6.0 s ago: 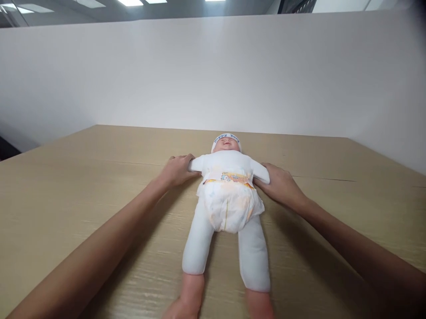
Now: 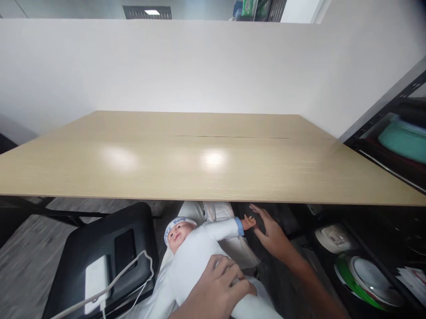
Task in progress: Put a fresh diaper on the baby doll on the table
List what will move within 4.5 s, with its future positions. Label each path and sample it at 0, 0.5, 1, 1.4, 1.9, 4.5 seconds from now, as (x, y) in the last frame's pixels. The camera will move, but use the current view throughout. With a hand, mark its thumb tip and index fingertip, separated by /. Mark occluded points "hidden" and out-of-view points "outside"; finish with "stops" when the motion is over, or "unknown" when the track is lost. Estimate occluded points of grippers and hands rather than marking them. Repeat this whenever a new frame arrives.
baby doll in white outfit: (212, 275) (208, 276) (223, 274) (223, 174) (210, 148) (210, 136)
left hand: (247, 297)/(253, 288) (196, 300)/(200, 268) unknown
right hand: (252, 224)/(245, 206) (218, 239)/(212, 232) (264, 230)/(244, 212) (245, 161)/(244, 160) (230, 145)/(229, 144) (239, 259)/(237, 239)

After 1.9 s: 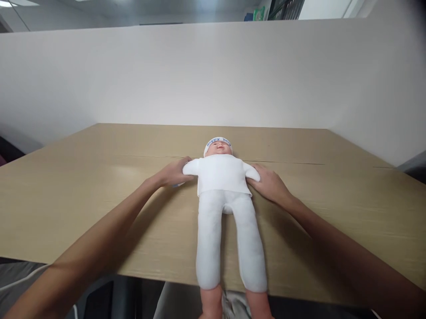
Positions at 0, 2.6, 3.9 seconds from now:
baby doll in white outfit: (222, 189) (224, 178) (224, 178)
white diaper with orange print: hidden outside (225, 273)
right hand: (248, 176)/(246, 172) outside (213, 305)/(209, 263)

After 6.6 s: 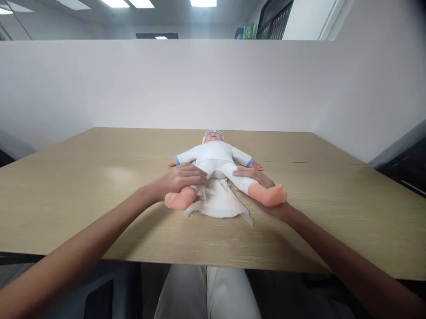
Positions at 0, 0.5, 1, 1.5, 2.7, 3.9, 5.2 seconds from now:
white diaper with orange print: (218, 197) (218, 197) (216, 199) (218, 179) (211, 169) (211, 176) (211, 170)
left hand: (203, 197)/(210, 190) (183, 205)/(208, 204) (203, 219)/(205, 202) (204, 171)/(206, 171) (205, 149)/(202, 163) (234, 169)/(228, 159) (195, 159)/(193, 157)
right hand: (241, 184)/(234, 181) (249, 196)/(232, 198) (229, 221)/(226, 199) (238, 178)/(233, 181) (220, 158)/(215, 147) (241, 171)/(249, 178) (229, 171)/(222, 156)

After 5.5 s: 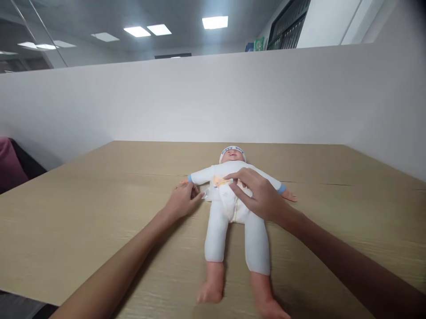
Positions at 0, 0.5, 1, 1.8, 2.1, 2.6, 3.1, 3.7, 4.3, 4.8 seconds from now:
left hand: (202, 193)/(196, 195) (203, 184)/(195, 192) (222, 171)/(216, 186) (215, 183)/(215, 184) (233, 230)/(227, 231) (237, 217)/(222, 220) (234, 220)/(227, 219) (236, 216)/(222, 214) (236, 223)/(221, 207) (233, 219)/(220, 208)
right hand: (232, 186)/(226, 182) (216, 188)/(215, 180) (216, 184)/(212, 171) (236, 192)/(233, 191) (250, 233)/(250, 238) (246, 225)/(244, 222) (247, 231)/(244, 223) (250, 219)/(256, 212) (249, 219)/(254, 218) (247, 218)/(249, 220)

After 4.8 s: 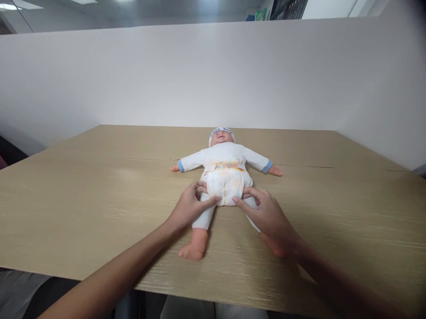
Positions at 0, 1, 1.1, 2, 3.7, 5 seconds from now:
baby doll in white outfit: (224, 170) (224, 170) (224, 170) (225, 171) outside outside
white diaper with orange print: (225, 184) (225, 184) (226, 183) (227, 183) outside hidden
left hand: (221, 198)/(210, 189) (223, 195)/(223, 192) (224, 194)/(224, 189) (203, 162)/(193, 155) unknown
right hand: (235, 197)/(237, 200) (235, 194)/(238, 198) (236, 193)/(240, 196) (250, 164)/(254, 158) outside unknown

